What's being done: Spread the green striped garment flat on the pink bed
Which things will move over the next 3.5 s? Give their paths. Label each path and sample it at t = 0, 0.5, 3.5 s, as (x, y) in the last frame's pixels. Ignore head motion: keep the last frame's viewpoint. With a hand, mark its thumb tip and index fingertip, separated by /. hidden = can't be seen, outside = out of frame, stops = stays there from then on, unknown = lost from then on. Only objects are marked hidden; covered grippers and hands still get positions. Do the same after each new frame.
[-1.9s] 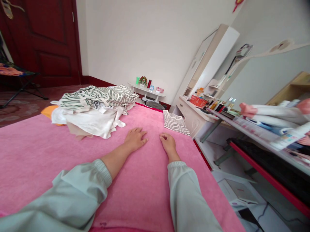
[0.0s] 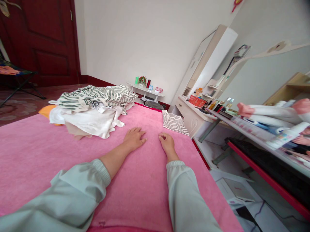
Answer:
green and white striped garment: (92, 97) (92, 97) (144, 138)
left hand: (147, 139)/(146, 132) (147, 139)/(146, 132) (122, 111)/(127, 102)
right hand: (161, 137)/(158, 135) (161, 137)/(158, 135) (194, 116)/(191, 117)

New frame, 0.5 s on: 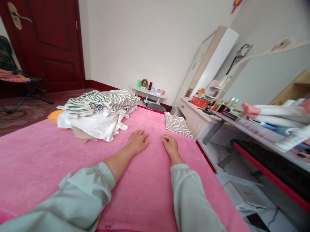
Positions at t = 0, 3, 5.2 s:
green and white striped garment: (96, 101) (148, 141) (144, 145)
left hand: (150, 141)/(149, 135) (126, 115)/(131, 106) (139, 149)/(141, 142)
right hand: (164, 139)/(161, 137) (197, 117)/(194, 119) unknown

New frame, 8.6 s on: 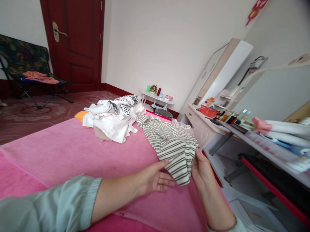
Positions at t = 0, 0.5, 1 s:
green and white striped garment: (169, 144) (166, 138) (147, 162)
left hand: (170, 160)/(175, 171) (150, 120)/(148, 117) (120, 165)/(124, 157)
right hand: (193, 146)/(192, 145) (193, 145)/(194, 145) (180, 198)/(175, 182)

